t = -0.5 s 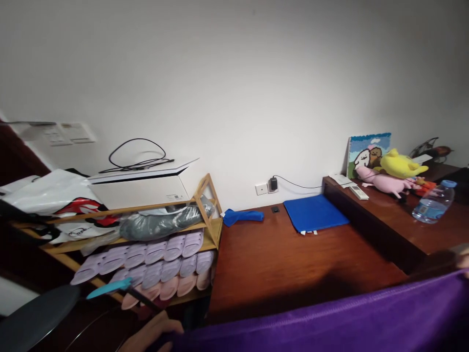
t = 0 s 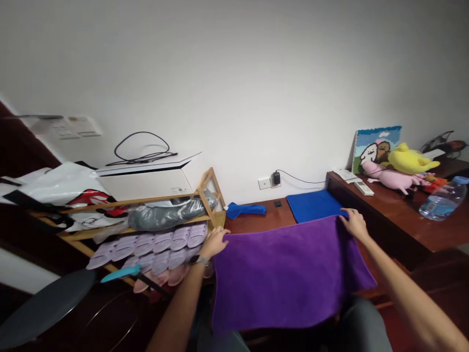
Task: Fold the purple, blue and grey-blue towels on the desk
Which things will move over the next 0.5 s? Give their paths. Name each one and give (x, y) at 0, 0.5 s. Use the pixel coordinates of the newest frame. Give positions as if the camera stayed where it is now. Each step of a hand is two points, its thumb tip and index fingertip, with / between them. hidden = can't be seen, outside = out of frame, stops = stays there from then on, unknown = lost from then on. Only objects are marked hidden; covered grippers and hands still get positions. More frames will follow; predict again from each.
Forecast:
left hand: (226, 243)/(231, 238) (239, 255)/(238, 245)
right hand: (340, 216)/(339, 215) (322, 245)/(323, 237)

